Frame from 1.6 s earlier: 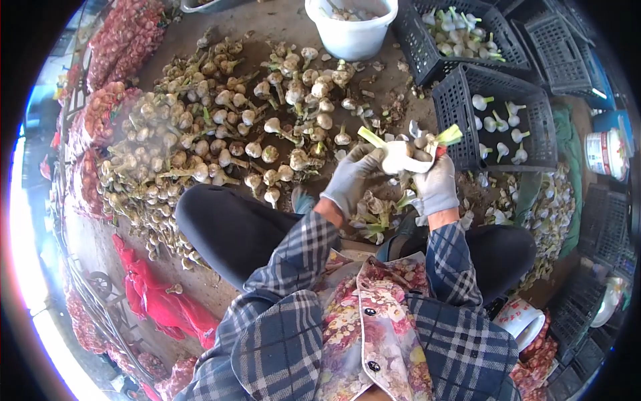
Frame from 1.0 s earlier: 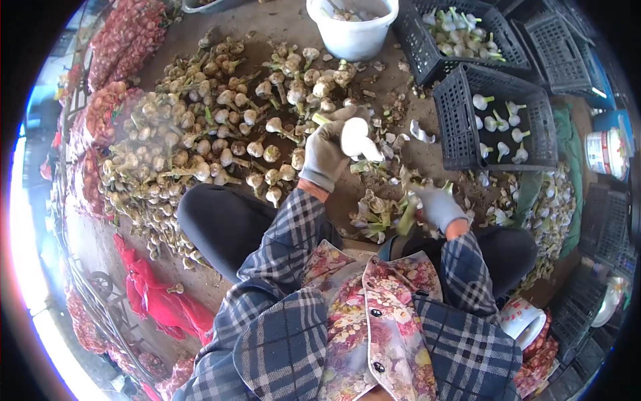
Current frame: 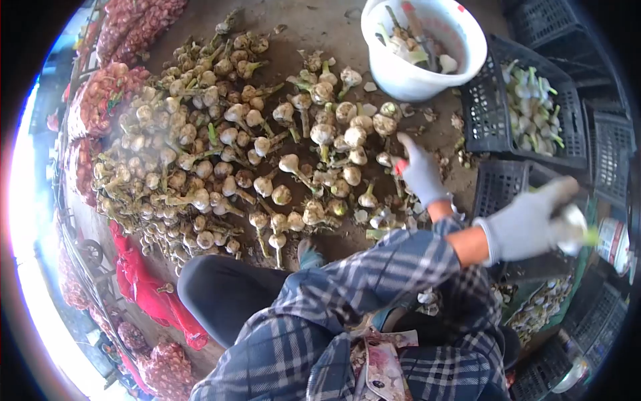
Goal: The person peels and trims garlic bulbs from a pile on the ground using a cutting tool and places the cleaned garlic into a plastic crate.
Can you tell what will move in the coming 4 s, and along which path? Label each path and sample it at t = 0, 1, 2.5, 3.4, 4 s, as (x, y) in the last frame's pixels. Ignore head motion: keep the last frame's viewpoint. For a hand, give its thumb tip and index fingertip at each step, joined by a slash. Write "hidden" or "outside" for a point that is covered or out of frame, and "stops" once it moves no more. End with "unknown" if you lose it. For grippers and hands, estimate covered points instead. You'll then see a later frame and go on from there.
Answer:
red-handled cutting tool: (401, 167) (436, 266) (488, 292) (423, 337) hidden
garlic bulb: (571, 229) (534, 256) stops
garlic bulb: (391, 111) (407, 234) (418, 284) (417, 258) (469, 218)
left hand: (570, 235)/(568, 180) (409, 289)/(413, 250) (417, 363)/(435, 303) (420, 305)/(427, 272) (481, 255)/(486, 224)
right hand: (401, 157)/(400, 134) (432, 258)/(424, 241) (480, 284)/(477, 270) (429, 325)/(432, 325) (406, 262)/(403, 251)

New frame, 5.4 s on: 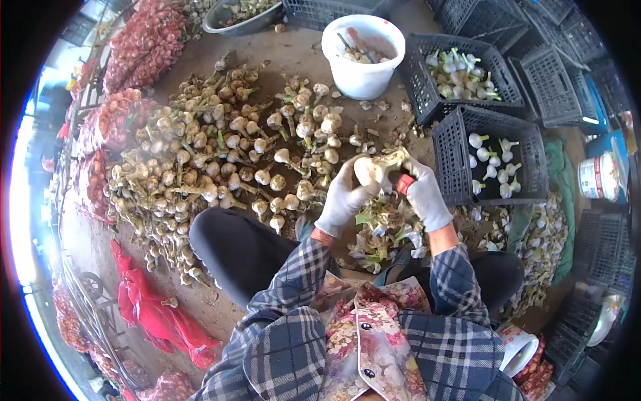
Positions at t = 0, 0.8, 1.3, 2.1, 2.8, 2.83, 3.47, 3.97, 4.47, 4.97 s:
red-handled cutting tool: (405, 183) (424, 194) (416, 185) (439, 186) (401, 194) (407, 192) (389, 209) (400, 195) (397, 208) (398, 189)
garlic bulb: (369, 170) (393, 190) (387, 185) (365, 172) (380, 192) (378, 191) (376, 189) (385, 195) (504, 181) (506, 165)
garlic bulb: (347, 173) (347, 173) (347, 173) (347, 173) (347, 173) (347, 173) (347, 173) (347, 173) (347, 173) (363, 162)
left hand: (377, 183)/(367, 155) (390, 210)/(387, 180) (378, 197)/(377, 184) (352, 175)/(359, 174) (362, 190)/(370, 193) (361, 189)/(368, 192) (360, 188)/(363, 191) (366, 189)/(370, 193) (474, 166)/(467, 152) (362, 167)/(357, 159)
right hand: (400, 181)/(389, 170) (418, 185)/(414, 171) (414, 178)/(410, 173) (426, 171)/(423, 167) (399, 188)/(401, 179) (402, 188)/(404, 177) (388, 204)/(392, 201) (394, 184)/(389, 181) (394, 205)/(390, 194) (395, 186)/(392, 182)

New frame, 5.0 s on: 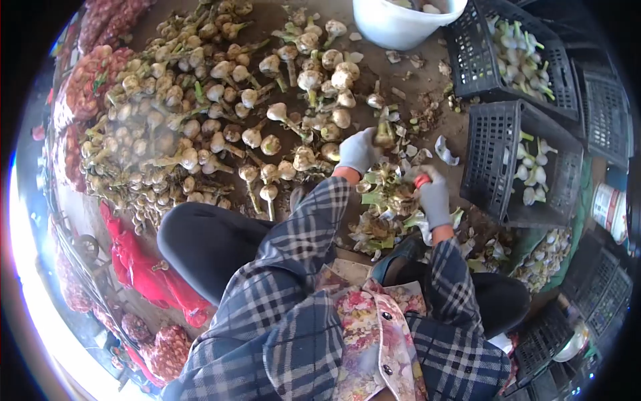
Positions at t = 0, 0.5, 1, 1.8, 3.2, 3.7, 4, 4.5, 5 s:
red-handled cutting tool: (422, 181) (432, 221) (451, 272) (453, 253) (449, 268) (448, 234) (434, 202) (524, 143) (452, 201)
garlic bulb: (384, 138) (404, 209) (415, 254) (423, 237) (428, 224) (415, 201) (405, 184) (528, 57) hidden
garlic bulb: (376, 100) (376, 100) (376, 100) (376, 100) (376, 100) (376, 100) (376, 100) (396, 131) (420, 172)
left hand: (381, 145)/(377, 132) (414, 230)/(399, 186) (421, 285)/(425, 236) (421, 240)/(441, 266) (413, 256)/(430, 214) (402, 221)/(407, 204) (399, 192)/(400, 177) (392, 104)/(375, 95) (429, 208)/(431, 170)
right hand: (419, 177)/(416, 170) (422, 210)/(421, 198) (445, 260)/(440, 249) (453, 249)/(451, 231) (448, 258)/(449, 249) (457, 234)/(454, 215) (423, 198)/(422, 189) (526, 131)/(507, 124) (444, 188)/(442, 180)

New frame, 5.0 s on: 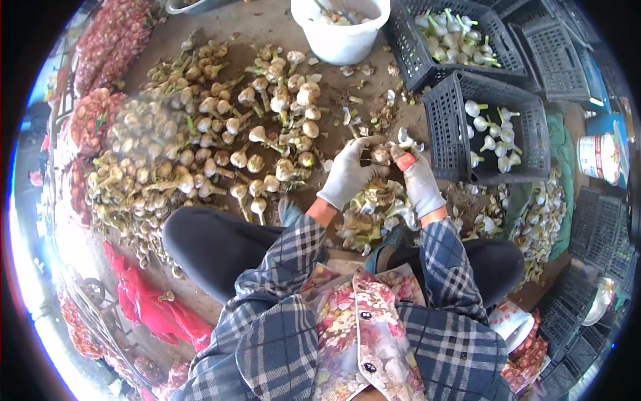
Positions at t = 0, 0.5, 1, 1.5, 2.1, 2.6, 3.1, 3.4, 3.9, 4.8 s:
red-handled cutting tool: (405, 161) (416, 206) (418, 206) (416, 211) (416, 191) (414, 205) (399, 211) (379, 221) (402, 185) (370, 155)
garlic bulb: (380, 154) (383, 185) (387, 189) (381, 199) (385, 187) (377, 183) (382, 203) (384, 174) (365, 163) hidden
garlic bulb: (311, 129) (311, 129) (311, 129) (311, 129) (311, 129) (311, 129) (311, 129) (311, 129) (311, 129) (347, 134)
left hand: (385, 171)/(377, 139) (392, 219)/(374, 180) (400, 219)/(388, 182) (362, 199)/(385, 197) (387, 210)/(384, 174) (384, 205)/(373, 167) (379, 219)/(386, 188) (379, 173)/(380, 165) (357, 158)/(362, 152) (346, 140)/(340, 114)
right hand: (393, 151)/(391, 147) (402, 190)/(396, 178) (405, 196)/(398, 188) (411, 201)/(396, 181) (404, 187)/(398, 179) (414, 194)/(409, 163) (397, 204)/(396, 197) (384, 210)/(382, 205) (389, 179)/(395, 151) (364, 145)/(360, 121)

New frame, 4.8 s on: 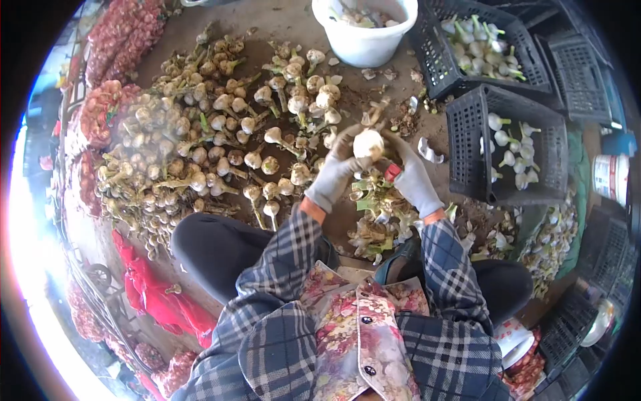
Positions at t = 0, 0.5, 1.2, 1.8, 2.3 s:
red-handled cutting tool: (392, 172) (424, 228) (441, 250) (426, 226) (423, 204)
garlic bulb: (368, 144) (393, 214) (392, 221) (391, 216) (393, 208)
left hand: (367, 158)/(362, 127) (398, 245)/(387, 202) (398, 249)/(397, 205) (376, 191)/(405, 227) (399, 237)/(394, 192)
right hand: (385, 161)/(383, 136) (414, 212)/(411, 195) (426, 235)/(416, 214) (425, 222)/(418, 208) (416, 197)/(418, 182)

